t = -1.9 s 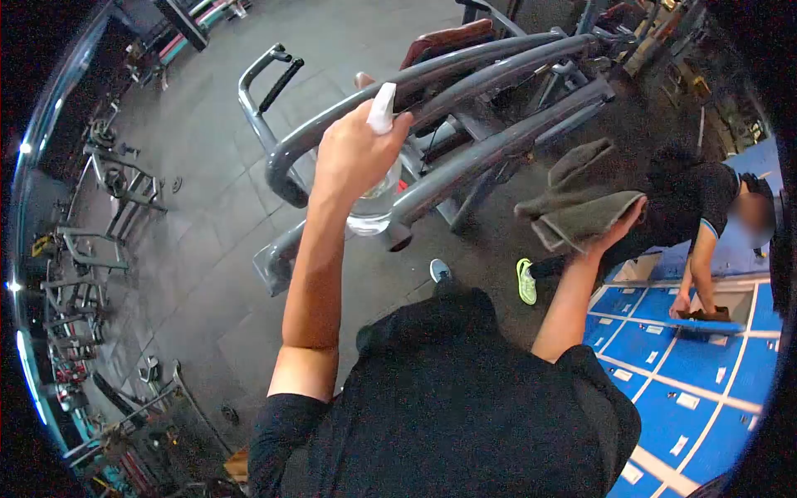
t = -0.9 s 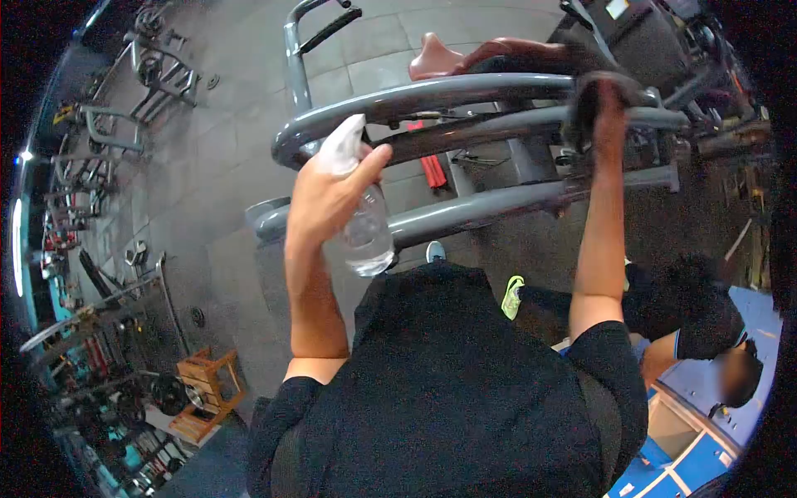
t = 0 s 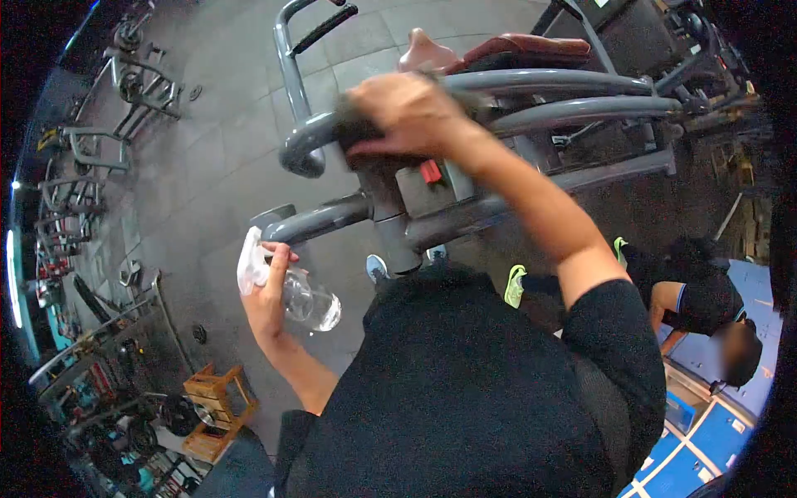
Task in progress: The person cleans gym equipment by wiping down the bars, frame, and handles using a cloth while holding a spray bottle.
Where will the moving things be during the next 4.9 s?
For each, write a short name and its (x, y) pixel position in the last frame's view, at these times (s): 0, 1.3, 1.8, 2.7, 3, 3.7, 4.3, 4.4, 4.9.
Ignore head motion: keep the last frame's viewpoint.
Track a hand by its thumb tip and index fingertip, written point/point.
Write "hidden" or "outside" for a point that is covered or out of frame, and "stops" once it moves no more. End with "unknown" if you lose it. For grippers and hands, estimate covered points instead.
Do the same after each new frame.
dark olive cleaning cloth: (374, 124) (337, 164) (668, 130) (305, 152) (345, 149) (364, 136) (445, 125) (506, 111) (445, 118)
left hand: (283, 249)/(274, 233) (279, 261)/(280, 260) (287, 260)/(287, 259) (278, 264)/(276, 258) (273, 262)/(264, 247) (272, 267)/(270, 263) (275, 263)/(277, 262) (275, 261)/(276, 259) (273, 264)/(266, 253)
right hand: (357, 150)/(355, 97) (350, 178)/(334, 130) (698, 129)/(695, 108) (260, 223)/(267, 201) (351, 176)/(343, 124) (334, 174)/(340, 140) (442, 141)/(439, 105) (511, 122)/(506, 90) (422, 139)/(423, 105)

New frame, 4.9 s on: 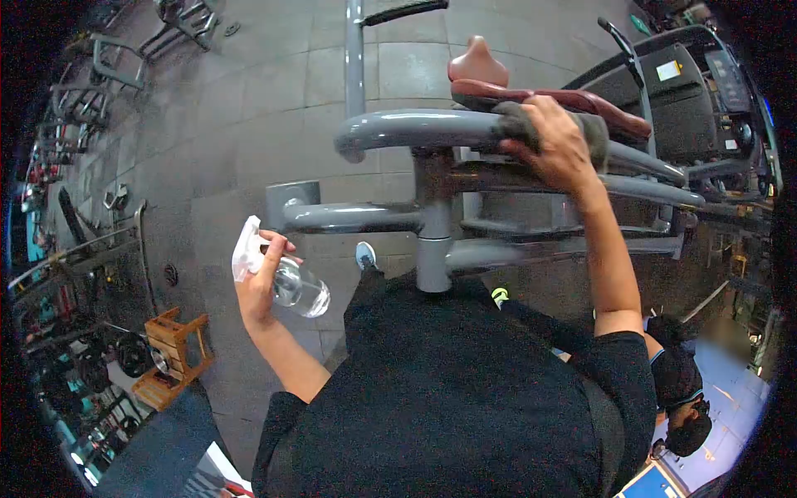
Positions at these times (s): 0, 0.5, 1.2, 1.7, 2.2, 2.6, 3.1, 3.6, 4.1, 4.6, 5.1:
clear spray bottle with white nozzle: (288, 279) (288, 280) (286, 278) (285, 276) (288, 273) (274, 231) (326, 94) (349, 98) (348, 62) (239, 78) (277, 42)
dark olive cleaning cloth: (538, 128) (412, 105) (561, 102) (432, 76) (474, 44) (458, 67) (419, 72) (400, 102) (385, 104) (417, 56) (410, 28)
left hand: (278, 239)/(272, 221) (277, 239)/(281, 240) (274, 238)/(273, 234) (275, 241)/(268, 232) (278, 244)/(281, 245) (270, 193)/(271, 199) (358, 64)/(349, 64) (388, 78)/(381, 78) (381, 43)/(374, 45) (258, 57)/(260, 49) (297, 16)/(296, 13)
right hand: (505, 142)/(518, 105) (365, 147)/(370, 137) (563, 123)/(569, 86) (429, 103)/(425, 58) (435, 93)/(438, 89) (416, 107)/(418, 108) (390, 114)/(392, 81) (414, 95)/(416, 101) (417, 108)/(422, 111) (399, 66)/(431, 55) (392, 24)/(427, 33)

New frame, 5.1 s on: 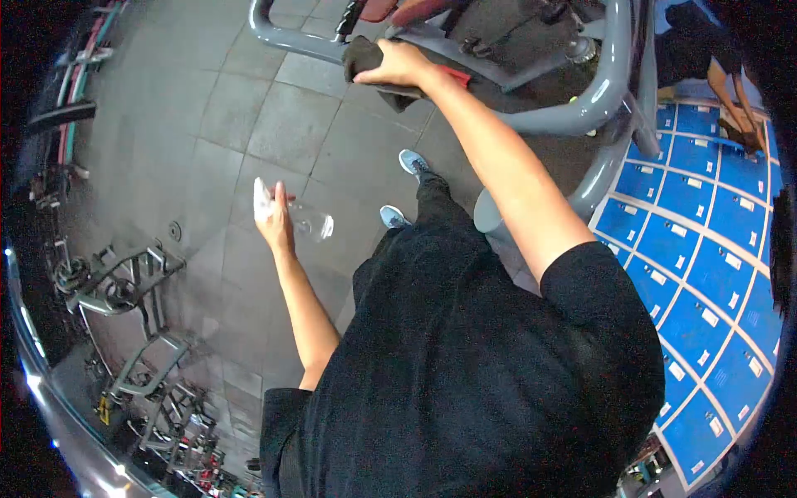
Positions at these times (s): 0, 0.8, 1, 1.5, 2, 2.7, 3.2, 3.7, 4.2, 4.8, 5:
clear spray bottle with white nozzle: (300, 217) (300, 239) (295, 235) (296, 250) (303, 233) (312, 238) (312, 251) (301, 252) (290, 261) (287, 251) (294, 256)
dark olive cleaning cloth: (371, 65) (438, 88) (434, 91) (426, 85) (396, 71) (348, 55) (434, 87) (374, 75) (450, 91) (378, 76) (360, 58)
left hand: (278, 183)/(262, 180) (279, 209)/(261, 205) (274, 212)/(253, 206) (273, 223)/(254, 218) (281, 205)/(266, 199) (292, 210)/(269, 201) (292, 223)/(275, 215) (281, 225)/(261, 216) (269, 235)/(250, 227) (260, 227)/(250, 222) (268, 232)/(256, 223)
right hand: (359, 81)/(381, 51) (430, 103)/(449, 81) (438, 104)/(444, 87) (430, 95)/(437, 77) (396, 82)/(403, 62) (355, 71)/(362, 49) (426, 102)/(440, 76) (353, 78)/(372, 69) (442, 104)/(455, 81) (351, 76)/(365, 75) (360, 75)/(371, 62)

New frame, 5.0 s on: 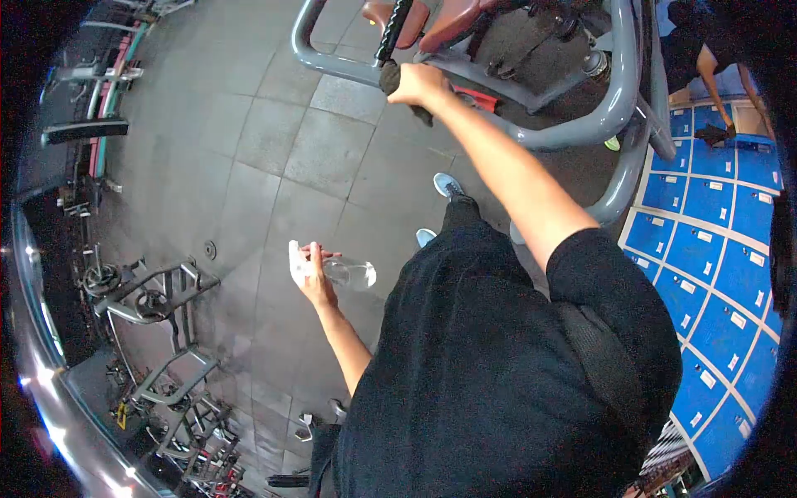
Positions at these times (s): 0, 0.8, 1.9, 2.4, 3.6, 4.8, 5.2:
clear spray bottle with white nozzle: (337, 269) (336, 304) (315, 239) (292, 241) (286, 233) (276, 217) (283, 212)
dark olive cleaning cloth: (397, 82) (440, 92) (482, 118) (487, 115) (508, 96) (379, 65) (318, 66)
left hand: (314, 244)/(300, 237) (315, 281)/(296, 274) (294, 210)/(276, 203) (275, 212)/(259, 205) (269, 206)/(256, 197) (260, 191)/(252, 188) (266, 185)/(259, 183)
right hand: (398, 99)/(407, 86) (437, 112)/(451, 85) (484, 133)/(489, 111) (487, 126)/(493, 106) (493, 106)/(519, 106) (343, 70)/(347, 57) (284, 58)/(299, 61)

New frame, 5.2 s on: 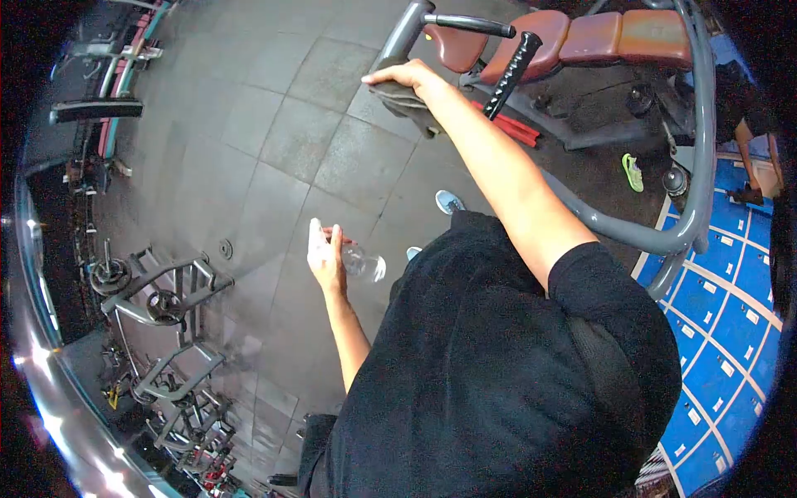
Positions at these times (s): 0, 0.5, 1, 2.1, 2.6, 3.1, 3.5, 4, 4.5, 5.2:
clear spray bottle with white nozzle: (351, 258) (354, 267) (344, 275) (341, 297) (352, 276) (355, 291) (357, 318) (349, 275) (356, 258) (365, 274)
dark olive cleaning cloth: (403, 100) (437, 112) (397, 74) (458, 103) (394, 58) (398, 56) (400, 53) (399, 58) (392, 54) (420, 99)
left hand: (336, 229)/(322, 220) (338, 240)/(322, 232) (322, 250)/(305, 243) (321, 273)/(307, 266) (326, 252)/(310, 247) (329, 268)/(312, 263) (332, 300)/(315, 297) (327, 255)/(311, 251) (335, 232)/(314, 228) (352, 246)/(330, 236)
right hand: (366, 83)/(379, 87) (426, 117)/(435, 102) (385, 34)/(386, 40) (392, 105)/(415, 90) (397, 28)/(393, 36) (397, 25)/(396, 33) (401, 21)/(398, 25) (395, 22)/(398, 27) (388, 26)/(400, 33) (424, 114)/(426, 93)

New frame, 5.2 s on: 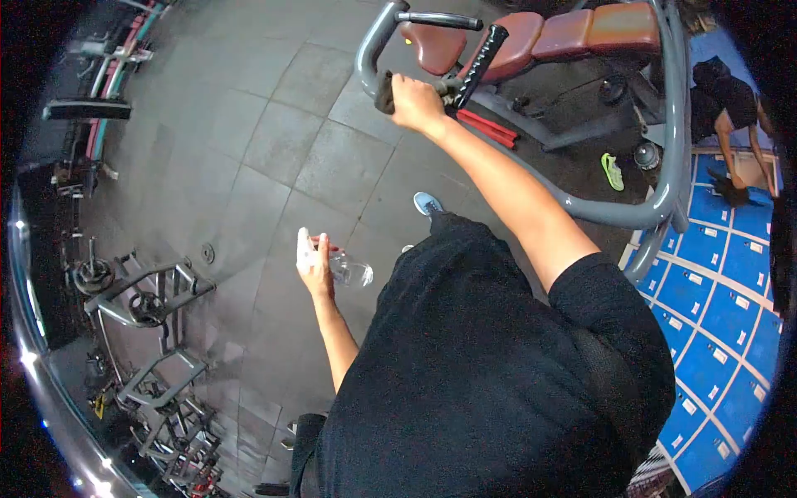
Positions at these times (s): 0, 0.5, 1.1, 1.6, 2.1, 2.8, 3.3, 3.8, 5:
clear spray bottle with white nozzle: (339, 265) (333, 308) (326, 272) (330, 266) (323, 278) (328, 288) (324, 278) (330, 287) (335, 286)
dark olive cleaning cloth: (394, 93) (394, 103) (433, 94) (427, 100) (401, 107) (401, 80) (392, 101) (374, 81) (546, 140)
left hand: (326, 236)/(305, 228) (307, 285)/(293, 282) (304, 247)/(288, 243) (312, 239)/(301, 233) (302, 252)/(287, 247) (303, 263)/(297, 261) (301, 254)/(285, 248) (309, 263)/(294, 257) (319, 259)/(302, 247)
right hand: (397, 108)/(399, 88) (353, 92)/(368, 102) (385, 103)/(393, 94) (423, 116)/(418, 100) (367, 103)/(381, 100) (336, 71)/(379, 42) (362, 127)/(393, 82) (348, 83)/(381, 72) (592, 143)/(569, 120)

